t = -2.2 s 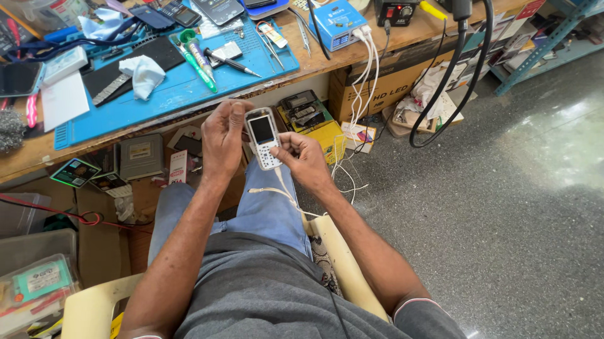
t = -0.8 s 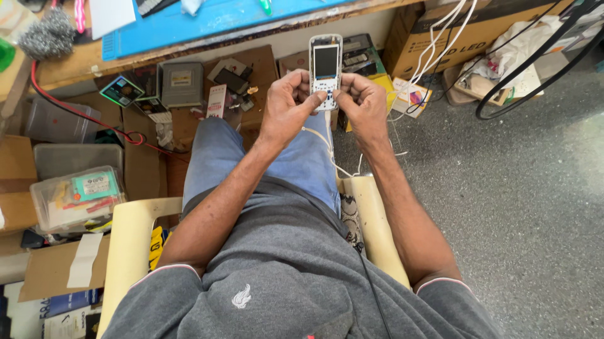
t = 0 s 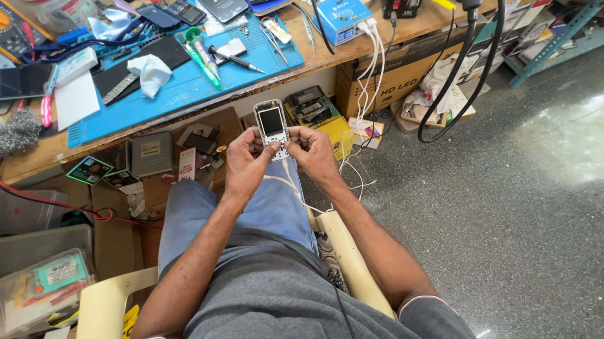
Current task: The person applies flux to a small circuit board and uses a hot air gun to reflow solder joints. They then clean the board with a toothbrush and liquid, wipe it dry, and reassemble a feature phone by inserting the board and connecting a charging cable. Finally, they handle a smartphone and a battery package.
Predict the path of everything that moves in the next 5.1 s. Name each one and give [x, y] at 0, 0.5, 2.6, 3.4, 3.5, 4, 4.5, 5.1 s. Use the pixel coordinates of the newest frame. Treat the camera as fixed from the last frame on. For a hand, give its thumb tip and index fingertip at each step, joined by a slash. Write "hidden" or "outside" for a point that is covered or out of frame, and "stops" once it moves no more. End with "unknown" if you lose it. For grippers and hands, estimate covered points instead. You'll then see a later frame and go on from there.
white feature phone: [273, 130] [272, 132] [272, 120] [246, 114] [250, 120] [256, 117] [289, 35] [277, 22]
white charging cable: [292, 184] [292, 185] [295, 176] [271, 173] [269, 176] [272, 173] [273, 104] [237, 38]
left hand: [281, 140]/[277, 135] [281, 141]/[277, 138] [277, 134]/[278, 124] [255, 129]/[254, 129] [255, 131]/[252, 131] [252, 129]/[246, 115] [135, 92]/[127, 81] [131, 89]/[122, 76]
right hand: [284, 143]/[280, 136] [284, 144]/[280, 136] outside/[363, 6] [262, 136]/[261, 127] [260, 136]/[261, 131] [269, 132]/[268, 129] [300, 62]/[303, 41] [283, 20]/[289, 10]

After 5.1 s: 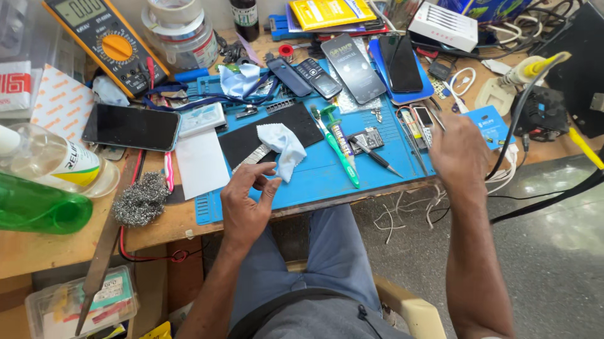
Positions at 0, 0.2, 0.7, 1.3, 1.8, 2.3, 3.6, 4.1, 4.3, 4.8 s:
black smartphone with printed screen film: [353, 69] [350, 66] [355, 66] [276, 143] [280, 149] [283, 147] [270, 179] [278, 180] stops
left hand: [279, 179]/[273, 165] [280, 179]/[272, 164] [280, 180]/[274, 165] [239, 157]/[273, 124] [242, 159]/[282, 137] [249, 154]/[287, 144] [253, 185]/[246, 168] [263, 182]/[251, 168] stops
right hand: [427, 123]/[433, 113] [361, 84]/[371, 66] [339, 66]/[354, 51] [289, 162]/[286, 141] [307, 146]/[296, 133] [304, 146]/[281, 133] [285, 190]/[280, 181] [285, 184]/[285, 175] stops

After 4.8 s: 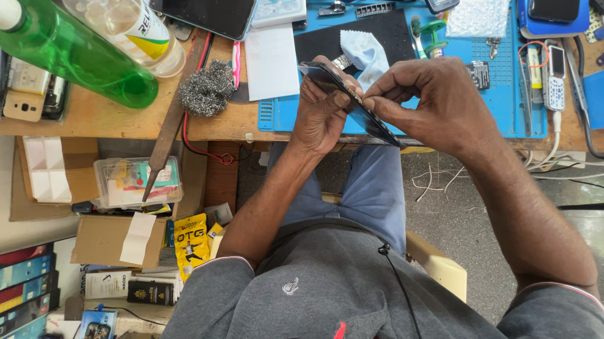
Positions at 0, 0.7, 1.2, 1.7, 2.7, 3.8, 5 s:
black smartphone with printed screen film: [349, 103] [347, 100] [341, 96] [335, 95] [355, 92] [388, 79] [386, 1]
left hand: [347, 100]/[333, 81] [340, 99]/[326, 80] [333, 99]/[321, 81] [321, 100]/[314, 83] [336, 93]/[334, 76] [381, 66]/[366, 34] outside
right hand: [371, 103]/[371, 95] [367, 105]/[366, 98] [364, 103]/[362, 96] [364, 104]/[361, 99] [395, 112]/[389, 103] [426, 91]/[420, 85] [423, 20]/[424, 3]

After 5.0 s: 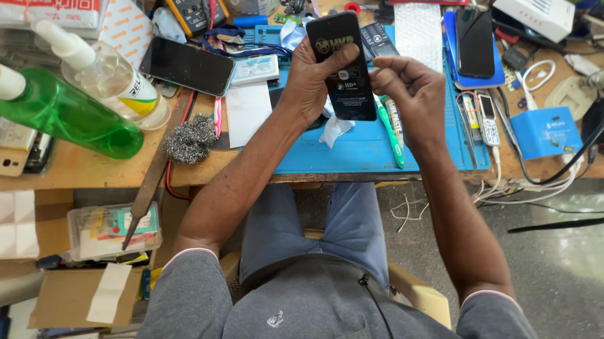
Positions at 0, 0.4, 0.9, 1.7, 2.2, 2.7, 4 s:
black smartphone with printed screen film: [342, 67] [373, 62] [396, 67] [365, 81] [345, 95] hidden [336, 135]
light blue wiping cloth: [335, 127] [335, 127] [336, 114] [282, 75] [269, 76] stops
black rectangular pad: [280, 98] [280, 98] [280, 98] [280, 98] [280, 98] [319, 95] [333, 147]
left hand: [354, 49]/[348, 34] [347, 73]/[330, 20] [312, 115]/[324, 98] [314, 79]/[311, 38] [315, 86]/[314, 67] [312, 122]/[326, 113] [262, 195]/[260, 184]
right hand: [373, 80]/[373, 67] [399, 84]/[401, 75] [410, 92]/[414, 80] [385, 95]/[388, 84] [364, 97]/[364, 81] unknown

